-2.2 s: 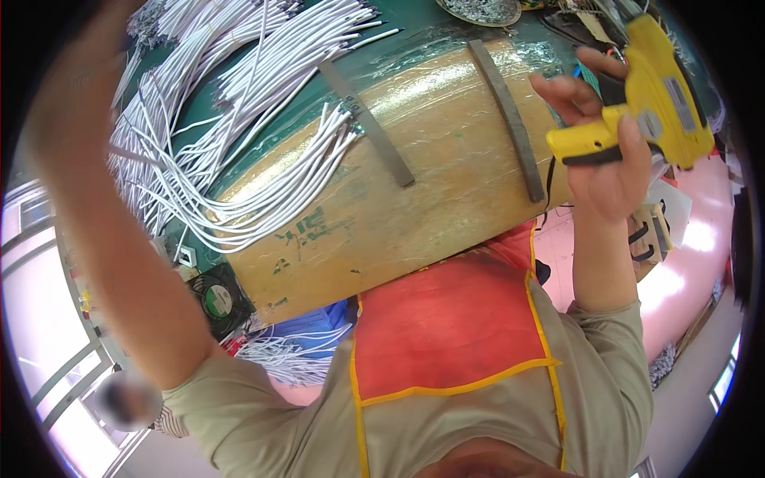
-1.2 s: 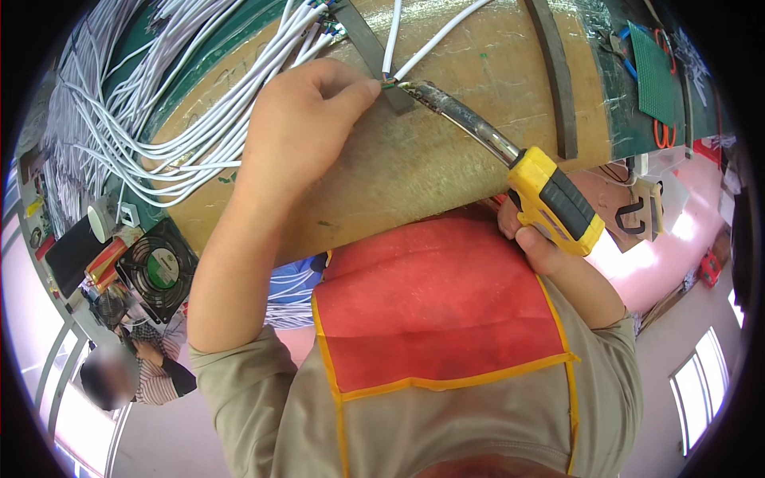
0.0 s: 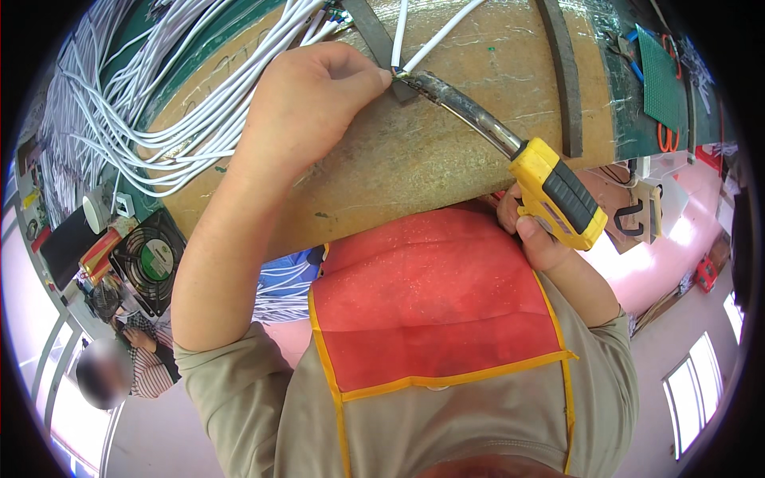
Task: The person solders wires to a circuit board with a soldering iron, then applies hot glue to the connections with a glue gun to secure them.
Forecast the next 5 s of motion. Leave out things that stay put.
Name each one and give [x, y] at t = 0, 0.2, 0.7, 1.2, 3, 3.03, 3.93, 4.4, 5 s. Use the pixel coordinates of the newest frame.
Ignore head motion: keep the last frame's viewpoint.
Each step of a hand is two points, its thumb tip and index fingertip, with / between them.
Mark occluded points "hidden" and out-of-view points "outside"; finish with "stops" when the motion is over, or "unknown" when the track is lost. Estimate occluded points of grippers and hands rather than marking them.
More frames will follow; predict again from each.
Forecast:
yellow soldering gun: [552, 189] [552, 188] [552, 188] [562, 190] [631, 11] [627, 10] [619, 6] stops
white cable assembly with circuit board: [398, 72] [398, 72] [397, 72] [397, 71] [396, 74] [394, 75] [355, 46] [312, 12] [327, 32]
right hand: [510, 221]/[503, 196] [508, 221]/[502, 203] [508, 220]/[504, 205] [518, 220]/[512, 208] [633, 15]/[613, 20] [630, 14]/[611, 19] [391, 52]/[383, 22] [355, 14]/outside [389, 40]/outside

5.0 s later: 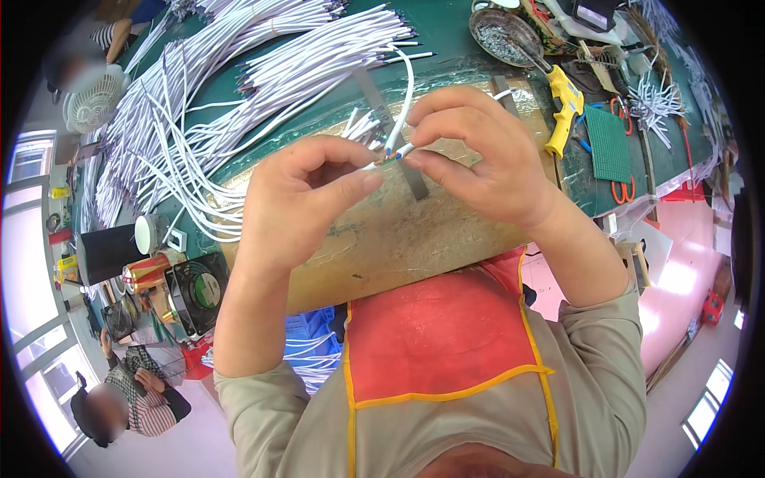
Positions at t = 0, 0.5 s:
white cable assembly with circuit board: [390, 157] [388, 178]
left hand: [372, 181]/[367, 163] [387, 206]/[383, 181]
right hand: [417, 164]/[408, 135] [394, 183]/[371, 134]

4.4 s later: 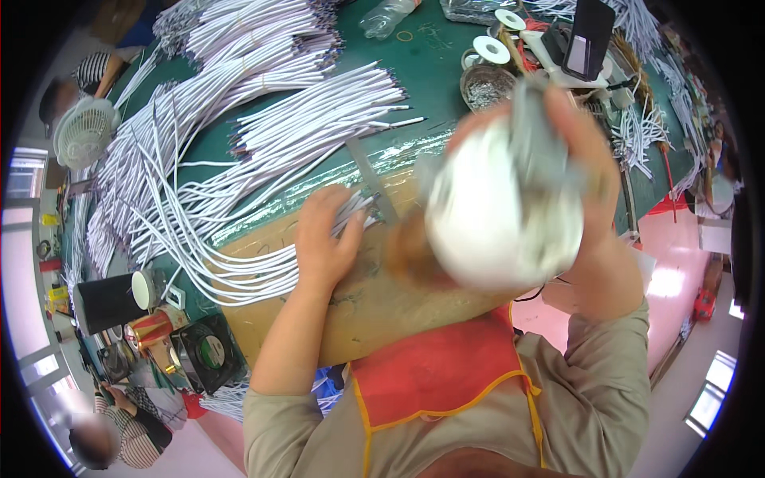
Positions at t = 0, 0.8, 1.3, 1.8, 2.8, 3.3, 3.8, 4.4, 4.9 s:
tea bottle with white lid: [484, 215] [409, 386] [425, 372] [448, 15] hidden hidden hidden hidden hidden
long white cable with circuit board: hidden hidden hidden hidden hidden hidden [304, 283] [316, 296] [289, 308]
left hand: [359, 217]/[349, 194] [360, 217]/[349, 194] [358, 218]/[349, 196] [358, 215]/[350, 195] [362, 211]/[355, 193] [363, 208]/[359, 201] [384, 265]/[373, 256] [410, 302]/[404, 286] [356, 317]/[355, 308]
right hand: [549, 113]/[507, 87] [453, 425]/[391, 378] [456, 359]/[394, 328] outside outside [470, 248]/[473, 220] [429, 266]/[424, 246] [434, 256]/[425, 262] [431, 273]/[429, 264]

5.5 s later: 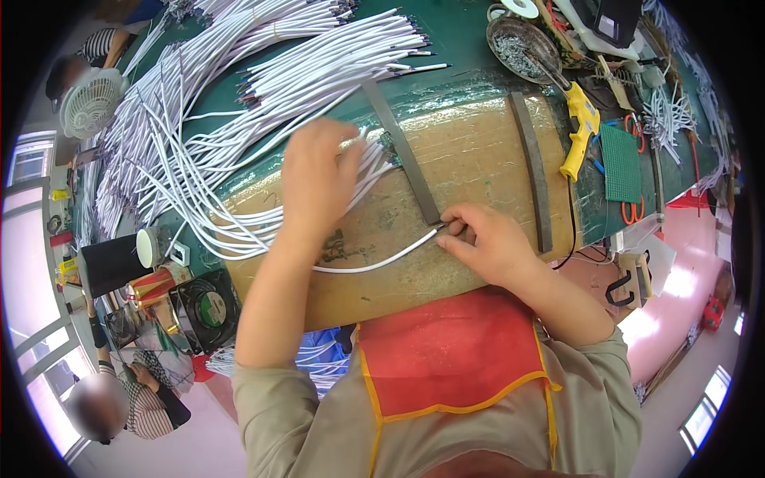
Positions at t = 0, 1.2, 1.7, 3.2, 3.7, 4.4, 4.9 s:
long white cable with circuit board: [323, 270] [327, 272] [319, 262] [395, 270] stops
short white cable: hidden hidden [392, 16] [407, 209] [407, 208] [408, 208] [411, 203]
left hand: [362, 146]/[352, 132] [364, 145]/[364, 130] [390, 39]/[384, 32] [402, 219]/[400, 207] [402, 218]/[401, 206] [402, 218]/[401, 207] [407, 212]/[406, 204]
right hand: [446, 239]/[450, 222] [441, 249]/[438, 233] [434, 220]/[426, 207] [426, 214]/[432, 216] stops

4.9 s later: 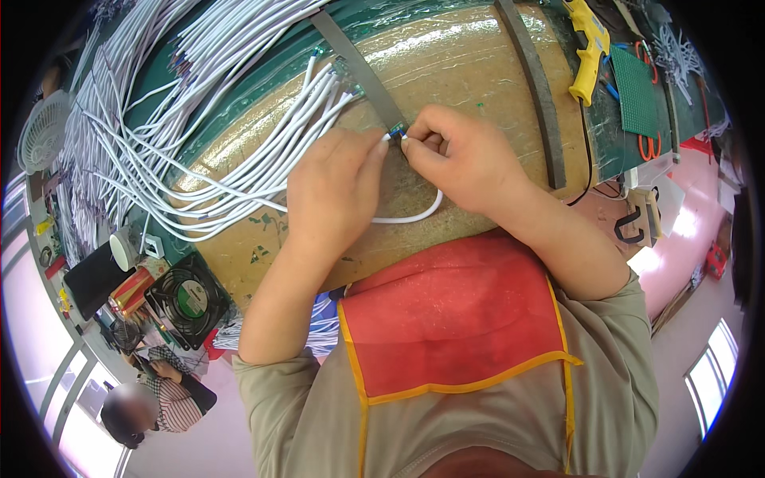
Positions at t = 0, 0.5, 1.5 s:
yellow soldering gun: [589, 33] [589, 33] [629, 46]
right hand: [409, 148]/[417, 148] [412, 147]/[422, 141] [611, 87]/[622, 82]

